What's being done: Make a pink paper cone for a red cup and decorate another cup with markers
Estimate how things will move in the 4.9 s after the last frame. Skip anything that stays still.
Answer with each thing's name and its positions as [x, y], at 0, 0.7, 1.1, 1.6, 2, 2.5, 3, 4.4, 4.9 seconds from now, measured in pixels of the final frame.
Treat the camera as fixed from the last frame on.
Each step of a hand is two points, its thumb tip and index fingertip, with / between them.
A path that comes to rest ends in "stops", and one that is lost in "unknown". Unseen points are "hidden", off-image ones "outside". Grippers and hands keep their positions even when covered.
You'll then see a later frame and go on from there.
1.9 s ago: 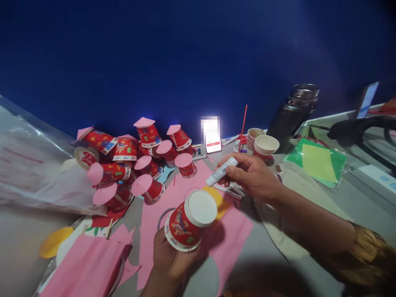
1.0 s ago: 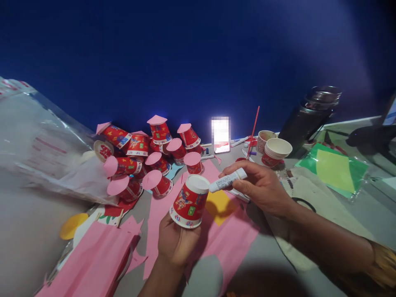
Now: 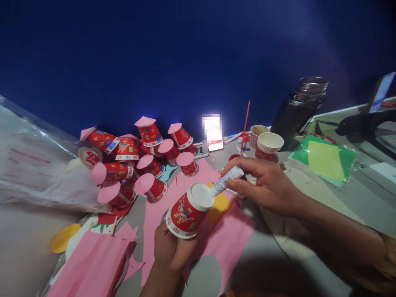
red patterned paper cup: [189, 211] [199, 215] [197, 216] [197, 216] [192, 216] [156, 207] [168, 219] [188, 216] [189, 213]
white glue stick: [226, 180] [221, 182] [229, 182] [233, 194] [231, 173] [211, 211] [209, 213] hidden hidden
left hand: [179, 210]/[186, 186] [187, 208]/[195, 188] [185, 209]/[198, 186] [183, 210]/[194, 192] [175, 212]/[182, 193] [140, 211]/[143, 188] [151, 228]/[158, 204] [176, 220]/[177, 205] [176, 221]/[180, 205]
right hand: [225, 181]/[222, 181] [219, 178]/[219, 181] [225, 184]/[222, 179] [228, 200]/[222, 195] [230, 171]/[228, 171] [217, 209]/[213, 205] [203, 201]/[199, 197] [199, 172]/[193, 194] [201, 177]/[191, 185]

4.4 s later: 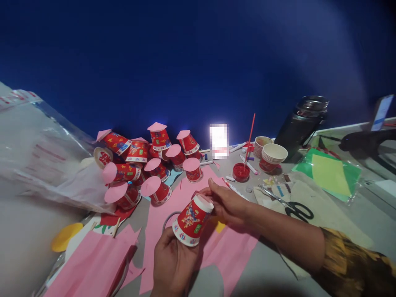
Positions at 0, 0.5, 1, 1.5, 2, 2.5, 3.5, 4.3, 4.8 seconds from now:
red patterned paper cup: [192, 220] [194, 218] [195, 219] [195, 220] [194, 219] [194, 219] [193, 219] [202, 205] [201, 201]
pink paper cone: [205, 200] [206, 196] [208, 197] [207, 198] [206, 197] [205, 197] [203, 197] [200, 193] [193, 195]
left hand: [180, 224]/[183, 207] [180, 224]/[185, 208] [181, 224]/[184, 208] [182, 223]/[185, 206] [181, 222]/[185, 209] [179, 225]/[183, 214] [178, 226]/[181, 211] [179, 222]/[178, 212] [196, 198]/[190, 190]
right hand: [207, 177]/[199, 198] [208, 181]/[198, 189] [207, 183]/[200, 193] [211, 181]/[205, 192] [203, 190]/[196, 189] [203, 195]/[195, 191] [207, 184]/[197, 183] [193, 217]/[196, 189] [201, 208]/[199, 192]

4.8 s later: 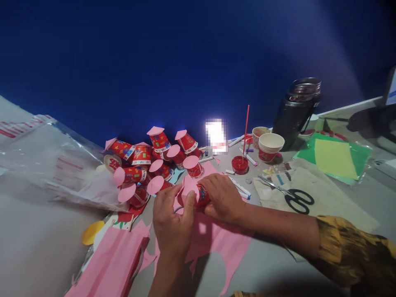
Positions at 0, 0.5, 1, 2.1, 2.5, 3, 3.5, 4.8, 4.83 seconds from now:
red patterned paper cup: [199, 196] [202, 191] [203, 184] [203, 198] stops
pink paper cone: [189, 191] [193, 187] [197, 176] [196, 191] [196, 191] [194, 188] stops
left hand: [191, 192]/[186, 186] [196, 183]/[192, 178] [199, 174]/[192, 167] [197, 191]/[189, 176] [198, 191]/[189, 176] [196, 190]/[185, 175] [197, 190]/[185, 175] [192, 190]/[186, 177] [190, 189]/[185, 178]
right hand: [202, 202]/[198, 188] [202, 197]/[202, 184] [198, 192]/[204, 181] [199, 189]/[192, 180] [201, 190]/[193, 180] [197, 191]/[191, 180] [199, 190]/[191, 181] [210, 180]/[203, 177] [210, 181]/[203, 177]

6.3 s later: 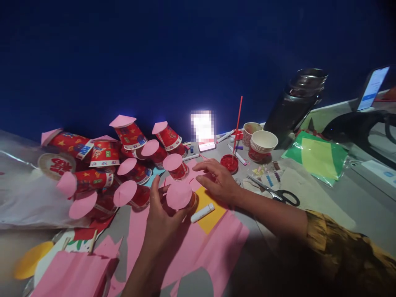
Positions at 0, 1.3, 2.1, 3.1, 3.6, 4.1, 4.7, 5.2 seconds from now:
red patterned paper cup: [187, 202] [182, 181] [177, 190] [175, 190] [189, 193] [193, 197] [183, 207] [183, 207]
pink paper cone: [179, 196] [162, 179] [156, 193] [158, 194] [183, 193] [191, 192] [177, 198] [177, 198]
left hand: [189, 200]/[157, 175] [163, 205]/[141, 171] [168, 196]/[157, 178] [169, 193]/[156, 180] [186, 195]/[182, 177] [199, 199]/[189, 176] [163, 197]/[169, 194] [166, 197]/[171, 196]
right hand: [198, 178]/[192, 174] [194, 183]/[193, 189] [184, 207]/[182, 211] [182, 204]/[185, 207] [196, 180]/[197, 186] [252, 128]/[235, 112] [190, 187]/[184, 188] [187, 192]/[182, 193]

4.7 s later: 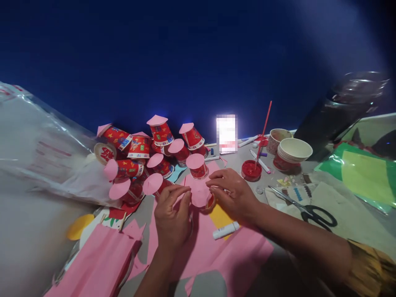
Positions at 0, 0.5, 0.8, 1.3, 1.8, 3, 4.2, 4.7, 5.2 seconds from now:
red patterned paper cup: [205, 202] [205, 202] [205, 202] [205, 202] [205, 202] [205, 202] [205, 203] [192, 192] [209, 192]
pink paper cone: [200, 194] [199, 194] [199, 193] [199, 194] [198, 193] [198, 193] [198, 193] [173, 188] [186, 188]
left hand: [186, 191]/[191, 189] [189, 191]/[193, 191] [188, 191]/[190, 187] [189, 192]/[191, 187] [194, 189]/[186, 198] [196, 178]/[188, 188] [210, 205]/[180, 173] [189, 197]/[158, 165] [201, 202]/[177, 158]
right hand: [211, 186]/[205, 186] [208, 190]/[203, 190] [205, 192]/[202, 181] [202, 198]/[200, 186] [202, 197]/[201, 187] [200, 198]/[200, 186] [216, 180]/[209, 182] [212, 178]/[213, 188] [213, 176]/[214, 191]

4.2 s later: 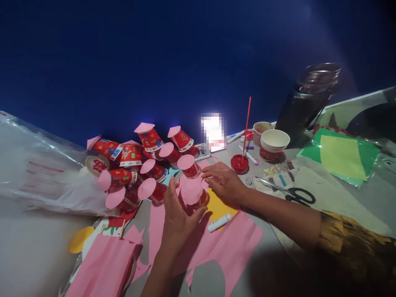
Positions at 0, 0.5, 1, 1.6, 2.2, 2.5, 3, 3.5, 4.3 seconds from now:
red patterned paper cup: [197, 200] [183, 191] [197, 189] [190, 179] [190, 179] [190, 179] [190, 180] [191, 181] [195, 179]
pink paper cone: [191, 191] [165, 189] [177, 187] [172, 180] [173, 179] [173, 179] [173, 180] [174, 180] [170, 184]
left hand: [204, 202]/[172, 175] [181, 196]/[150, 170] [190, 198]/[167, 161] [182, 186]/[169, 167] [181, 185]/[171, 171] [181, 185]/[171, 170] [182, 185]/[171, 171] [182, 186]/[172, 171] [169, 181]/[170, 183]
right hand: [207, 177]/[201, 180] [201, 176]/[204, 185] [202, 174]/[204, 188] [199, 182]/[205, 199] [199, 185]/[209, 200] [199, 186]/[211, 199] [200, 187]/[211, 198] [199, 187]/[209, 200] [205, 172]/[205, 185]

